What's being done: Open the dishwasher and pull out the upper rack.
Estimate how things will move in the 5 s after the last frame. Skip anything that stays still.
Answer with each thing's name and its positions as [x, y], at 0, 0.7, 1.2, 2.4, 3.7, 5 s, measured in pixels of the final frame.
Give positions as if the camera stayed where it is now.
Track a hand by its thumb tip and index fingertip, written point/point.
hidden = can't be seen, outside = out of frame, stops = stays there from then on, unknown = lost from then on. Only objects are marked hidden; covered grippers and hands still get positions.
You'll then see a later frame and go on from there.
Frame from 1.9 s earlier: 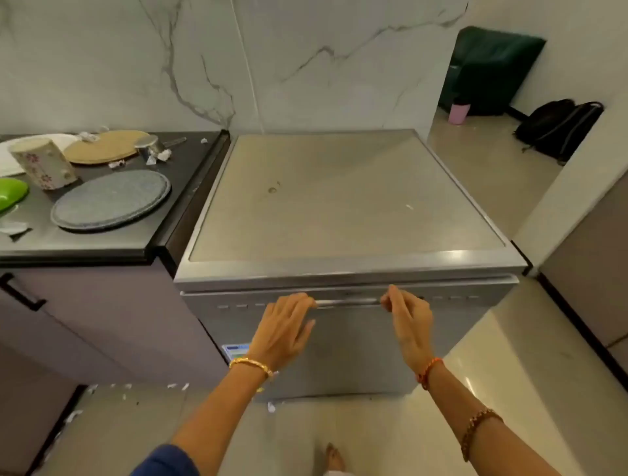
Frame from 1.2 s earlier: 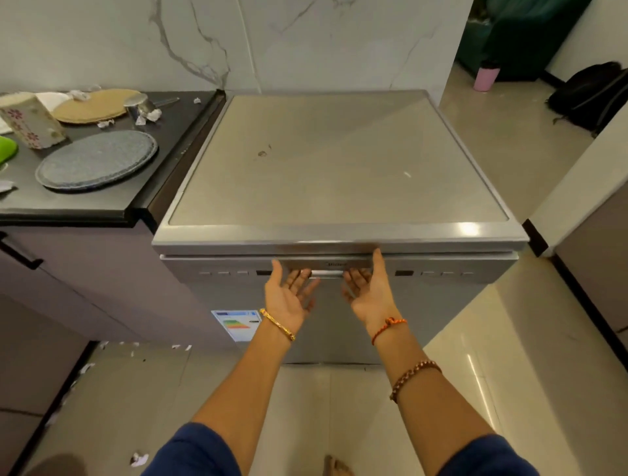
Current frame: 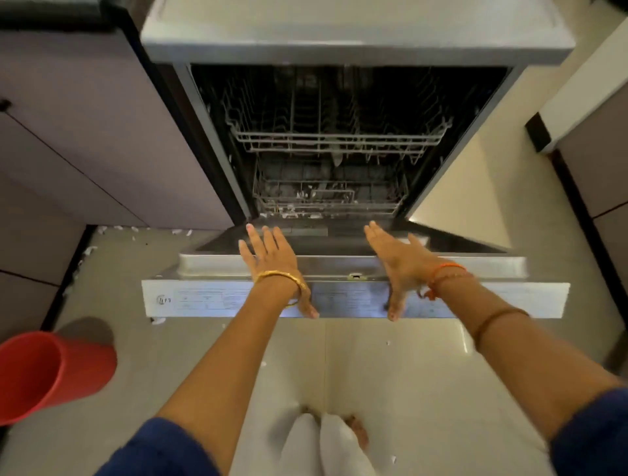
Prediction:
steel dishwasher door: [343, 257] [333, 324] [331, 326] [326, 324] stops
grey wire dishwasher rack: [336, 118] [336, 118] [336, 118] [336, 118] [338, 156] [336, 186]
left hand: [309, 308]/[270, 225] [313, 410]/[292, 384] [311, 413]/[296, 387] [317, 129]/[290, 93] [310, 234]/[289, 228] [258, 269]/[252, 273]
right hand: [386, 318]/[369, 225] [333, 417]/[347, 384] [330, 412]/[341, 387] [354, 137]/[376, 111] [344, 228]/[349, 226] [316, 272]/[329, 269]

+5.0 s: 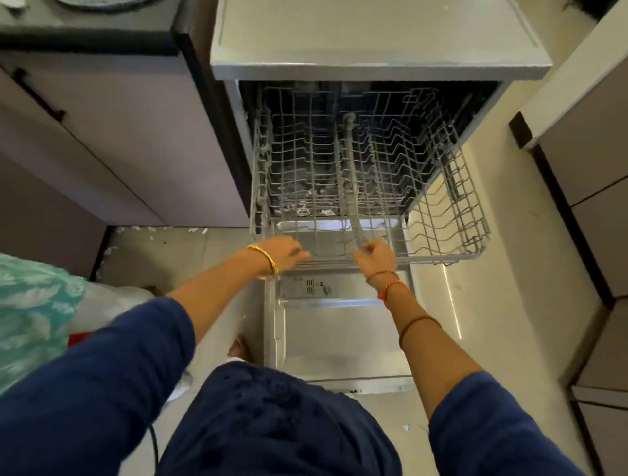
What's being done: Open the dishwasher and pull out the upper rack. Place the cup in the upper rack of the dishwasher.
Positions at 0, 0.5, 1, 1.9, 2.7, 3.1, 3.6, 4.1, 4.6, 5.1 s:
grey wire dishwasher rack: [358, 182] [345, 186] stops
cream mug with red flowers: hidden outside outside outside outside outside outside [361, 48] [376, 182] [376, 162]
large steel measuring cup: hidden hidden outside outside outside outside outside [241, 30] [295, 140] [324, 134]
left hand: [308, 250]/[298, 255] [131, 106]/[140, 121] outside outside outside outside outside [268, 62]/[279, 30] [313, 164]/[305, 132] [336, 154]/[332, 126]
right hand: [352, 252]/[361, 250] [171, 103]/[165, 105] outside outside unknown

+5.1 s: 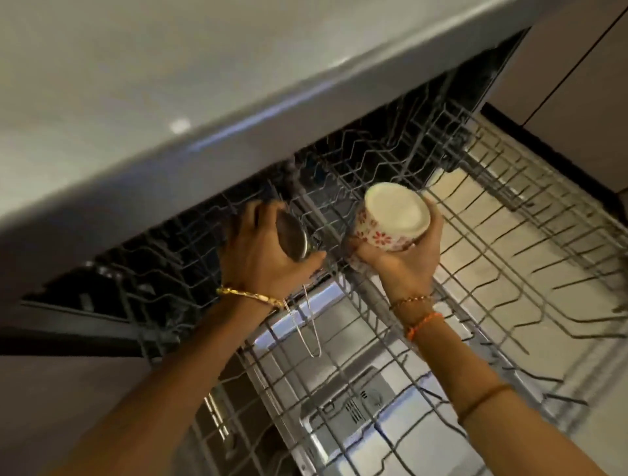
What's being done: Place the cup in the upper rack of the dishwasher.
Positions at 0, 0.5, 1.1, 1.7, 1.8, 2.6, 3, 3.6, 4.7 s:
cream mug with red flowers: [390, 222] [339, 196] [340, 202] [337, 207] stops
large steel measuring cup: [286, 237] [290, 250] [288, 253] [304, 366] [294, 380] [286, 413] stops
left hand: [322, 253]/[282, 202] [318, 265]/[283, 222] [317, 265]/[280, 228] [338, 372]/[282, 320] [335, 397]/[278, 343] unknown
right hand: [349, 241]/[411, 195] [315, 217]/[360, 169] [322, 228]/[383, 174] [387, 316]/[389, 298] [405, 325]/[407, 304] unknown

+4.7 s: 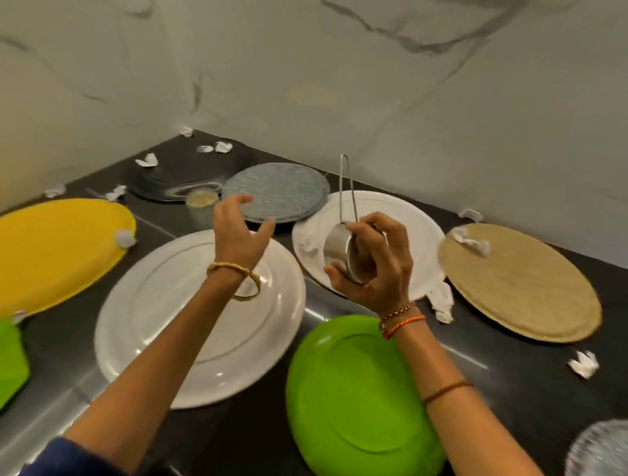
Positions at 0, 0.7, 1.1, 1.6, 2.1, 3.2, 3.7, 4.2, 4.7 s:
small steel measuring cup: [348, 249] [256, 198] [400, 241] hidden hidden hidden hidden hidden hidden
small clear glass: [203, 207] [213, 195] [313, 200] outside hidden hidden outside outside outside
left hand: [270, 216]/[250, 194] [229, 206]/[210, 178] [337, 228]/[324, 187] outside unknown
right hand: [330, 253]/[352, 219] [230, 199]/[253, 169] [365, 229]/[419, 210] unknown

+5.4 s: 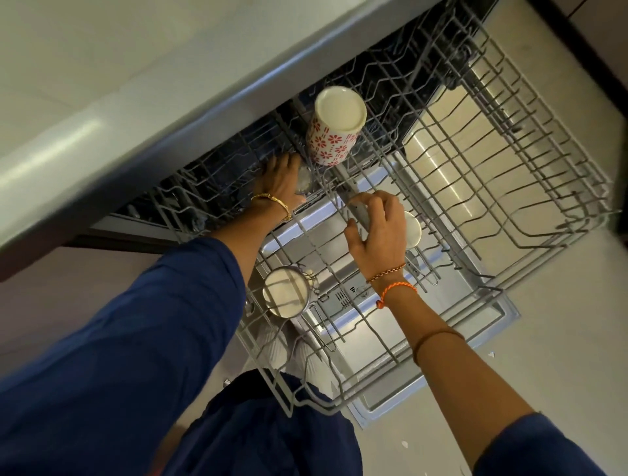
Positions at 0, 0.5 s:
right hand: [353, 220]/[359, 196] [348, 225]/[350, 208]

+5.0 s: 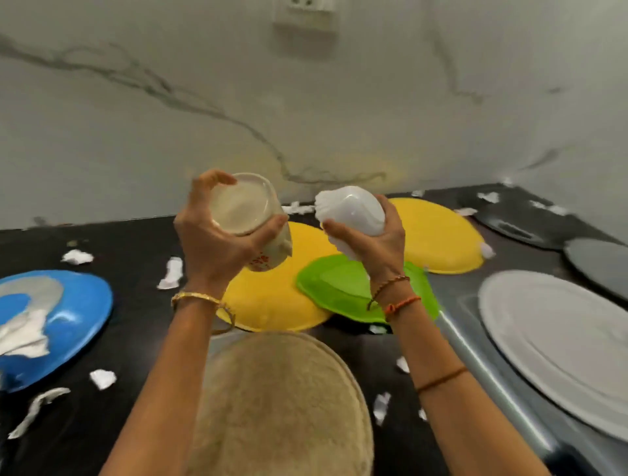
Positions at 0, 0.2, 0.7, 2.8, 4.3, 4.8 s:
cream mug with red flowers: [251, 220] [426, 268] hidden hidden hidden hidden
small white scalloped bowl: [350, 216] [558, 297] hidden hidden hidden hidden
left hand: [284, 210]/[233, 180] [486, 270]/[434, 216] unknown
right hand: [321, 223]/[357, 197] [589, 281]/[537, 261] unknown

